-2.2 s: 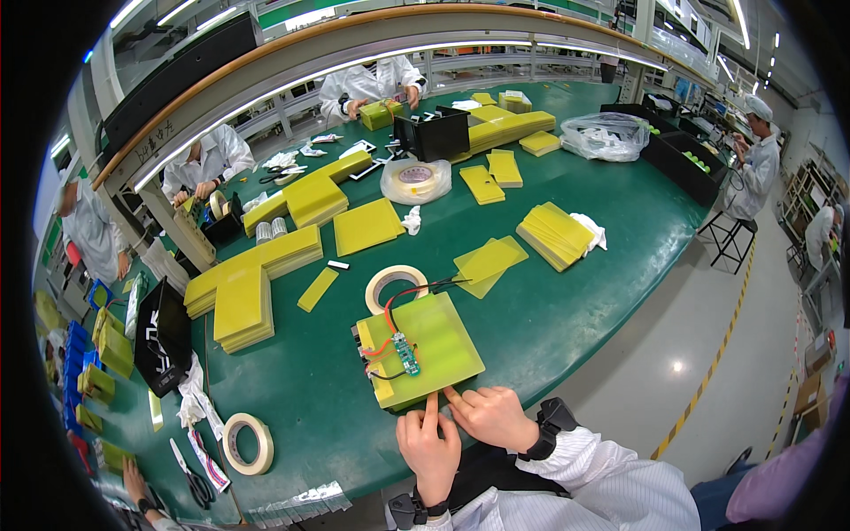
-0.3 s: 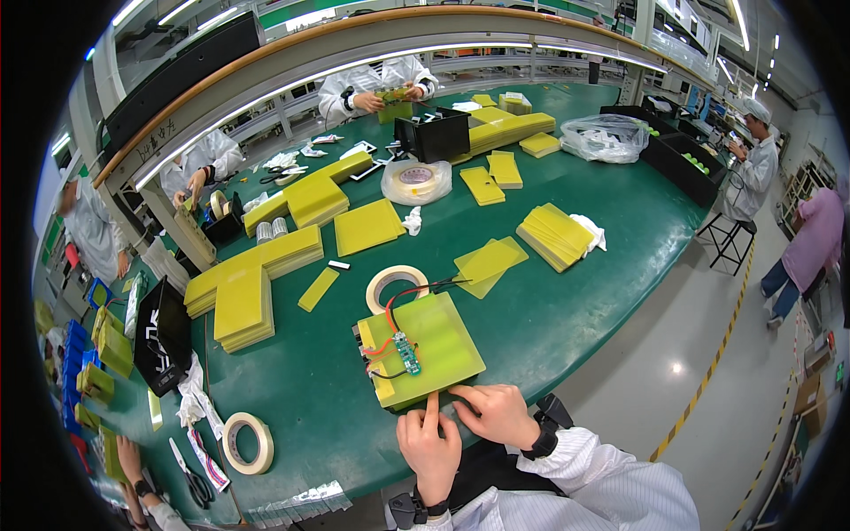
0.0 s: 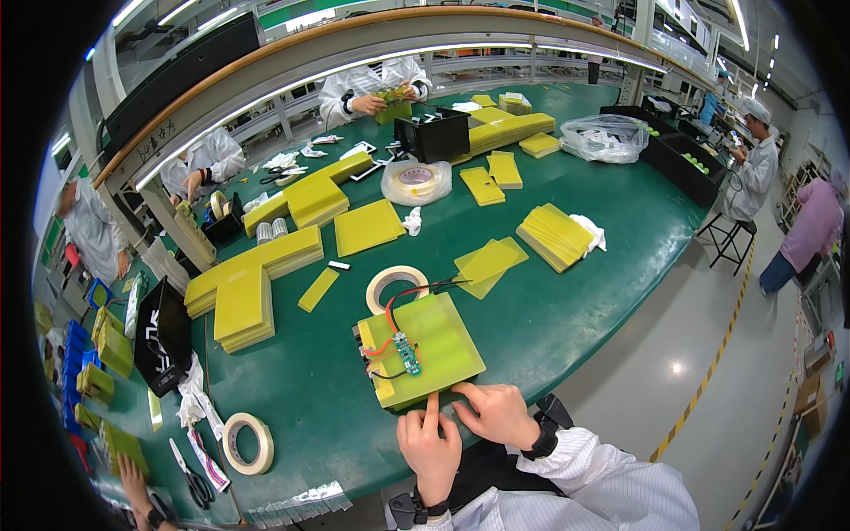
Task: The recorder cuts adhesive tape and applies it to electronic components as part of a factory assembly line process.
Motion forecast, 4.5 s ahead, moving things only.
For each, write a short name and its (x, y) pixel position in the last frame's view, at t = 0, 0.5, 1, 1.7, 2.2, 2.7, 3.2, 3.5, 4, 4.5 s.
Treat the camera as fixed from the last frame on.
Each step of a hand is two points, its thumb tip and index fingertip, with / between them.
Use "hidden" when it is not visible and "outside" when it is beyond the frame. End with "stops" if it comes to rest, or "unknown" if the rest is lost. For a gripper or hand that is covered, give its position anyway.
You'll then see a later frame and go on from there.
green battery pack with yellow cover, circuit board and wires: (420, 349) (420, 349) (420, 349) (420, 349) (417, 346) (401, 371) (367, 389) (349, 381) stops
left hand: (439, 418)/(433, 391) (440, 416)/(434, 389) (455, 410)/(446, 385) (461, 410)/(449, 393) (450, 419)/(434, 413) (466, 447)/(391, 421) (387, 456)/(360, 439) (357, 443)/(344, 433) (348, 452)/(327, 443) (366, 451)/(342, 439)

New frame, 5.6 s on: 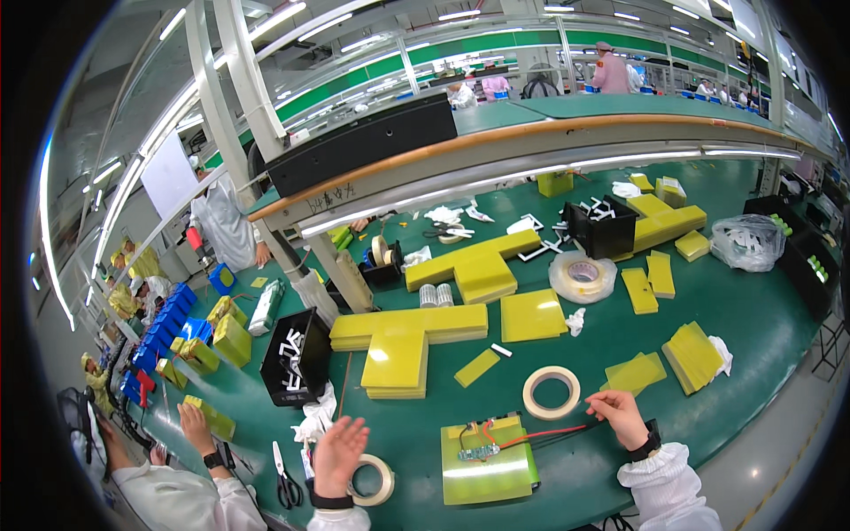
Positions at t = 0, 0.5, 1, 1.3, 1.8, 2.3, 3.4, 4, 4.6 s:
left hand: (338, 426)/(346, 420) outside/(394, 526) unknown
right hand: (592, 403)/(586, 402) (587, 411)/(581, 410) (582, 409)/(577, 409) (582, 406)/(577, 406) (578, 408)/(573, 407) (585, 409)/(580, 407) (582, 412)/(576, 411) (585, 415)/(579, 414) (564, 512)/(559, 507)

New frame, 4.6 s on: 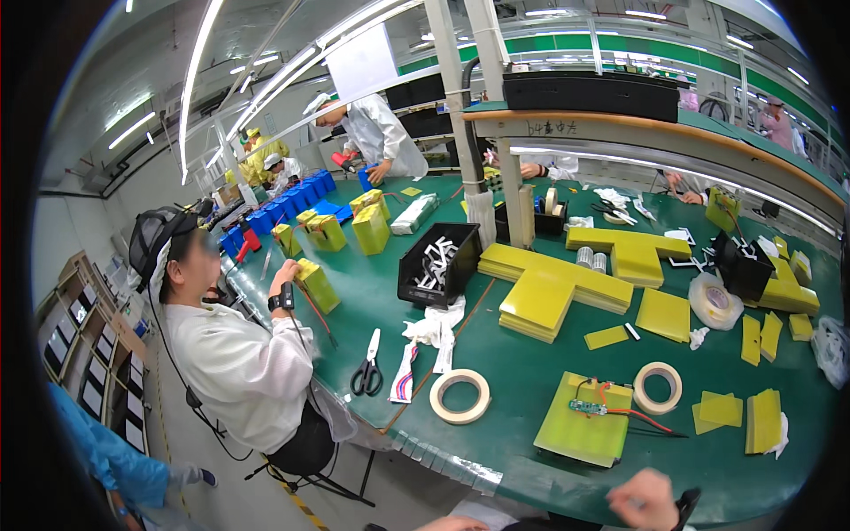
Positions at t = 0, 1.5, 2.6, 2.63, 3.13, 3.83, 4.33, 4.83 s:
right hand: (616, 504)/(615, 497) (537, 506)/(536, 508) outside outside (578, 518)/(581, 513) outside outside/(624, 527) outside

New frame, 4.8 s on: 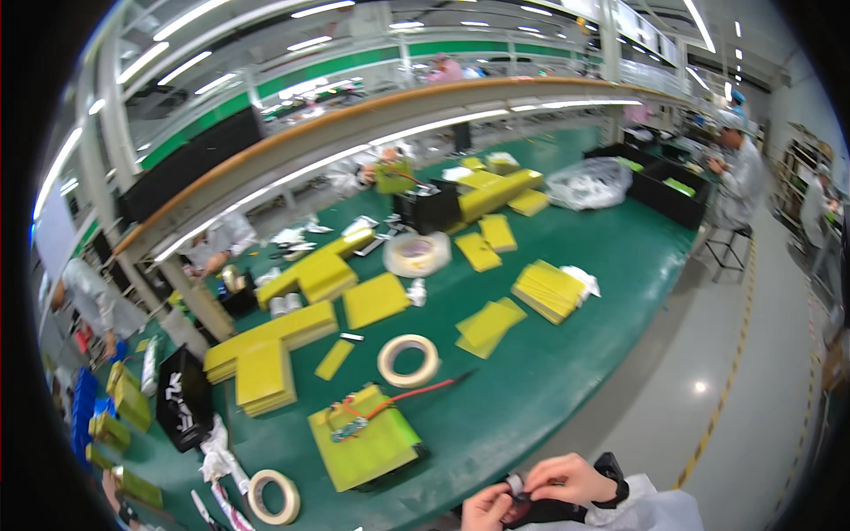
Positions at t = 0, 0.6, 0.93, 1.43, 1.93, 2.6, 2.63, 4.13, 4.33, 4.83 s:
left hand: (505, 493)/(513, 489) (522, 506)/(533, 509) (529, 502)/(510, 482) (514, 495)/(511, 479) (539, 511)/(541, 494) outside/(524, 515) outside/(491, 518) (288, 397)/(236, 374) (281, 397)/(242, 390) (253, 389)/(253, 384)
right hand: (532, 495)/(527, 487) (532, 503)/(530, 502) (521, 490)/(525, 494) (528, 517)/(518, 505) (524, 503)/(506, 522) outside outside (463, 374)/(452, 363) (468, 376)/(459, 366) (467, 376)/(459, 371)

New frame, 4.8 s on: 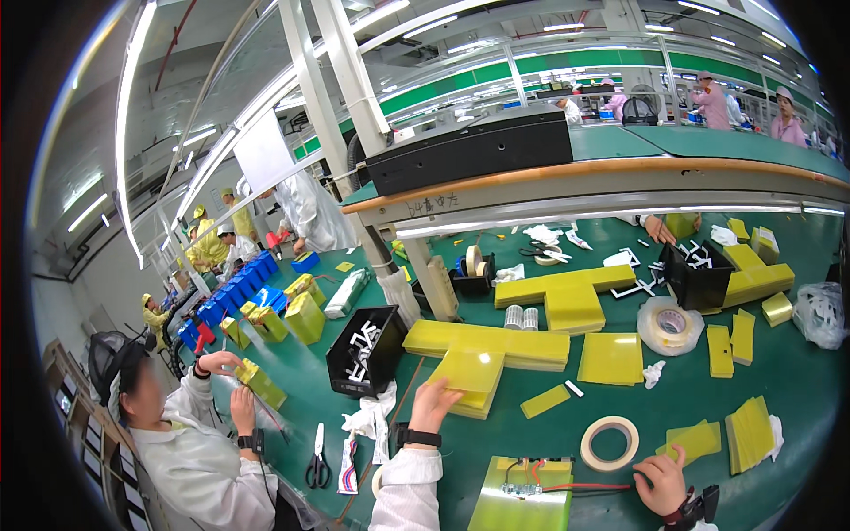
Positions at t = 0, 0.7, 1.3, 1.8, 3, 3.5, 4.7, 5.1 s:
T-shaped yellow insulation sheet: (474, 357) (573, 485) outside outside outside outside outside outside
left hand: (444, 379)/(447, 373) (456, 521)/(471, 492) outside outside unknown
right hand: (638, 478)/(637, 471) (707, 507)/(706, 471) outside outside outside outside (561, 523)/(565, 497) (566, 517)/(568, 494)

